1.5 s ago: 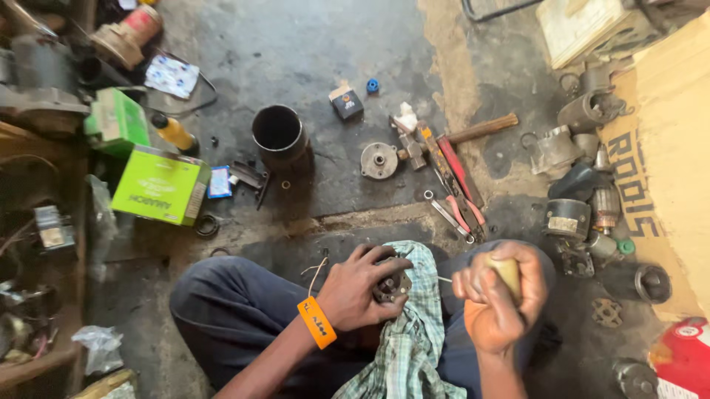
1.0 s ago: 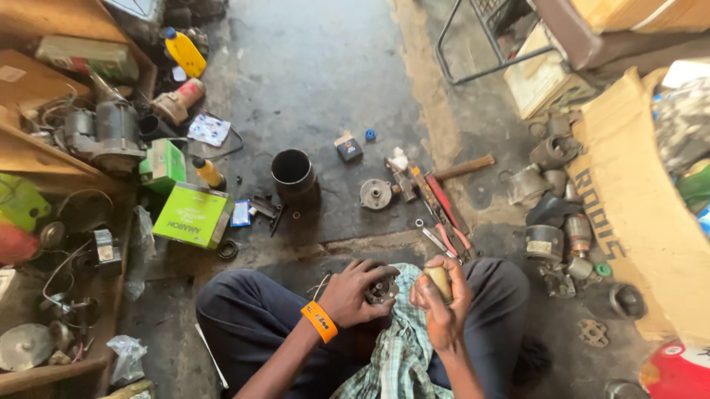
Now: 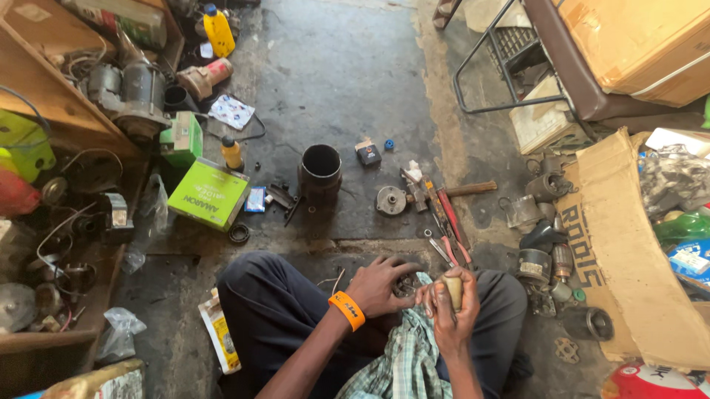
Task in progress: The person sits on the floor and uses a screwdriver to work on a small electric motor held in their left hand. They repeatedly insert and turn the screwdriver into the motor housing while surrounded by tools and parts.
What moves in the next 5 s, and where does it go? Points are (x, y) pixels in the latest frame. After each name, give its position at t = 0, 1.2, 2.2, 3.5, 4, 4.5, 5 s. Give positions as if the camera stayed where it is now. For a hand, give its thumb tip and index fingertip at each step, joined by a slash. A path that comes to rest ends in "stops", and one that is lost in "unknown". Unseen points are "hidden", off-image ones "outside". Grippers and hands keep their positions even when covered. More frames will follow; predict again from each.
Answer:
screwdriver with pale yellow handle: (447, 290) (453, 296) (434, 316) (430, 322) (418, 334) (411, 337) (443, 320)
small electric motor: (405, 287) (407, 290) (393, 295) (394, 300) (395, 303) (394, 307) (390, 297)
left hand: (416, 305)/(420, 268) (420, 309)/(422, 277) (397, 316)/(404, 279) (401, 321)/(401, 280) (404, 327)/(403, 282) (399, 333)/(402, 289) (396, 316)/(396, 278)
right hand: (439, 285)/(444, 277) (449, 288)/(454, 280) (433, 305)/(432, 319) (426, 324)/(412, 312) (414, 341)/(406, 327) (414, 350)/(409, 332) (432, 322)/(420, 298)

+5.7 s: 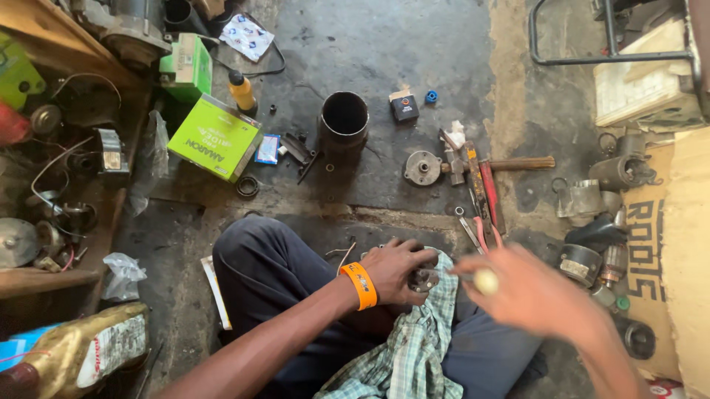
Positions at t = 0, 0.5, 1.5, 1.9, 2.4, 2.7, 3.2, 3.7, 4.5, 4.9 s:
screwdriver with pale yellow handle: (472, 279) (446, 316) (455, 292) (453, 264) (450, 257) (449, 254) (439, 279) (455, 318) (435, 324) (432, 327)
small electric motor: (422, 278) (415, 279) (398, 268) (423, 273) (437, 274) (439, 276) (433, 272) (429, 265) (422, 279) (418, 280)
left hand: (422, 303)/(435, 256) (415, 306)/(427, 258) (399, 290)/(409, 257) (422, 296)/(434, 248) (436, 299)/(452, 252) (437, 302)/(448, 257) (434, 297)/(446, 246) (431, 290)/(438, 240) (424, 306)/(432, 256) (421, 305)/(427, 256)
right hand: (472, 295)/(458, 277) (436, 324)/(423, 301) (455, 305)/(435, 281) (458, 282)/(448, 268) (463, 265)/(452, 257) (460, 266)/(467, 264) (449, 289)/(448, 267) (450, 324)/(445, 295) (429, 322)/(430, 303) (426, 323)/(426, 304)

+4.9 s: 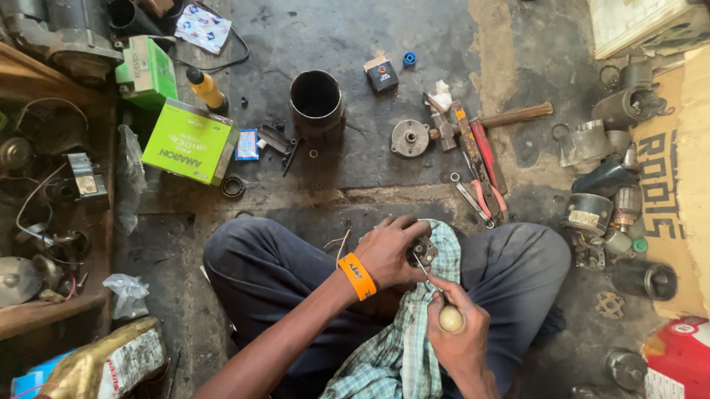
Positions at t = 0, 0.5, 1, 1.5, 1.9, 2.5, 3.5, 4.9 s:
screwdriver with pale yellow handle: (440, 298) (440, 294) (438, 284) (442, 271) (437, 267) (462, 285) (443, 232) (445, 272)
small electric motor: (420, 253) (421, 251) (420, 246) (422, 241) (402, 237) (426, 263) (415, 238) (401, 247)
left hand: (426, 278)/(427, 227) (424, 276)/(425, 225) (425, 271)/(425, 225) (436, 261)/(427, 217) (416, 257)/(406, 220) (430, 282)/(431, 236) (423, 257)/(414, 209) (411, 268)/(406, 228)
right hand: (434, 295)/(431, 276) (433, 289)/(430, 276) (430, 283)/(431, 274) (434, 274)/(439, 259) (423, 268)/(420, 260) (457, 290)/(456, 279) (422, 232)/(426, 221) (443, 279)/(428, 264)

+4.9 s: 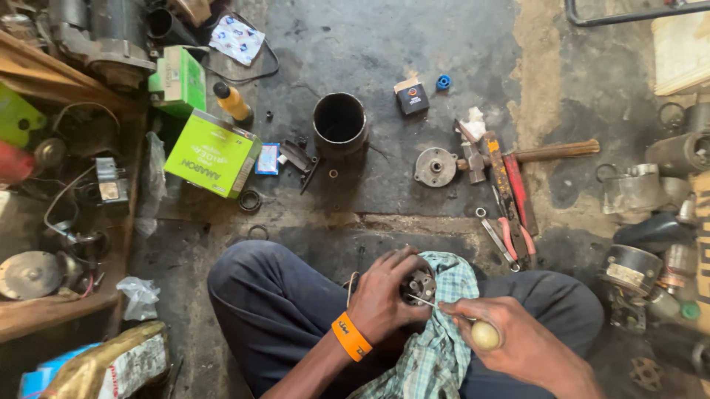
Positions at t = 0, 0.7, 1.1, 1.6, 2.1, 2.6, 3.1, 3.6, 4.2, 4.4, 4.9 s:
screwdriver with pale yellow handle: (461, 321) (485, 296) (466, 296) (460, 301) (426, 309) (438, 293) (450, 267) (463, 250) (504, 260) (486, 265) (478, 292)
small electric motor: (416, 287) (400, 263) (421, 264) (422, 263) (415, 260) (424, 251) (431, 244) (450, 231) (413, 240) (409, 248) (428, 261)
left hand: (425, 311)/(423, 266) (414, 279)/(404, 245) (437, 280)/(423, 241) (437, 279)/(419, 234) (426, 277)/(416, 235) (437, 270)/(424, 222) (450, 257)/(437, 210) (471, 239)/(461, 190) (433, 256)/(424, 209) (425, 262)/(417, 221) (437, 281)/(435, 241)
right hand: (458, 329)/(443, 310) (460, 305)/(453, 275) (458, 299)/(455, 281) (446, 299)/(448, 282) (427, 300)/(432, 283) (439, 289)/(443, 267) (453, 281)/(455, 251) (469, 266)/(472, 238) (483, 262)/(487, 242) (464, 264)/(467, 245) (469, 296)/(461, 277)

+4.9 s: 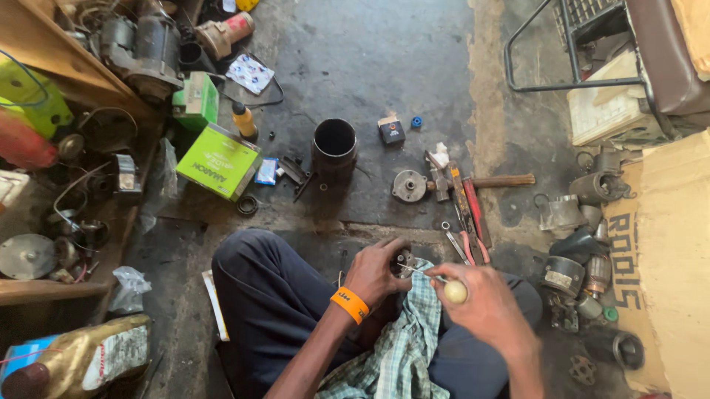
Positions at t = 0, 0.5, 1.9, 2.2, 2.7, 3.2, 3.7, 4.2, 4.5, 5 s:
screwdriver with pale yellow handle: (442, 283) (423, 265) (433, 309) (424, 309) (420, 313) (415, 318) (415, 314) (410, 320) (412, 322) (413, 315)
small electric motor: (402, 264) (413, 268) (405, 273) (400, 270) (395, 272) (393, 275) stops
left hand: (409, 281)/(407, 248) (421, 286)/(418, 245) (413, 295)/(405, 230) (413, 291)/(402, 245) (404, 293)/(397, 249) (405, 296)/(395, 256) (392, 297)/(386, 232) (391, 306)/(392, 244) (390, 306)/(394, 245) (397, 305)/(396, 240)
right hand: (435, 286)/(429, 271) (440, 267)/(439, 260) (426, 300)/(426, 287) (416, 301)/(416, 289) (414, 306)/(414, 292) (410, 312)/(412, 299) (406, 308)/(409, 294) (404, 314)/(405, 300) (404, 314)/(408, 302) (404, 307)/(408, 296)

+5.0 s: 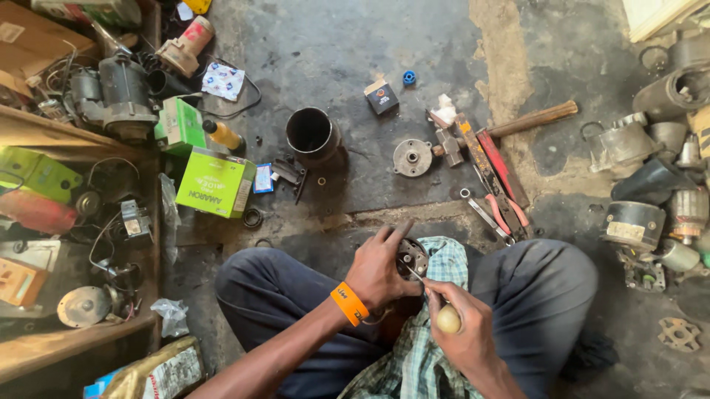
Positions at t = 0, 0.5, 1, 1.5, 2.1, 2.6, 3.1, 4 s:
screwdriver with pale yellow handle: (437, 301) (429, 289) (443, 264) (436, 284) (441, 283) (442, 282) (472, 254) (442, 268)
small electric motor: (409, 260) (410, 252) (399, 253) (399, 248) (405, 249) (406, 247) (407, 258) (409, 276)
left hand: (422, 290)/(408, 218) (417, 272)/(396, 230) (406, 278)/(385, 233) (412, 273)/(380, 235) (420, 269)/(383, 221) (425, 268)/(393, 227) (426, 277)/(388, 233) (417, 283)/(405, 238)
right hand: (427, 293)/(428, 281) (424, 284)/(424, 269) (432, 263)/(431, 253) (429, 281)/(430, 267) (433, 279)/(432, 265) (435, 277)/(434, 263) (446, 254)/(447, 235) (422, 270)/(418, 247)

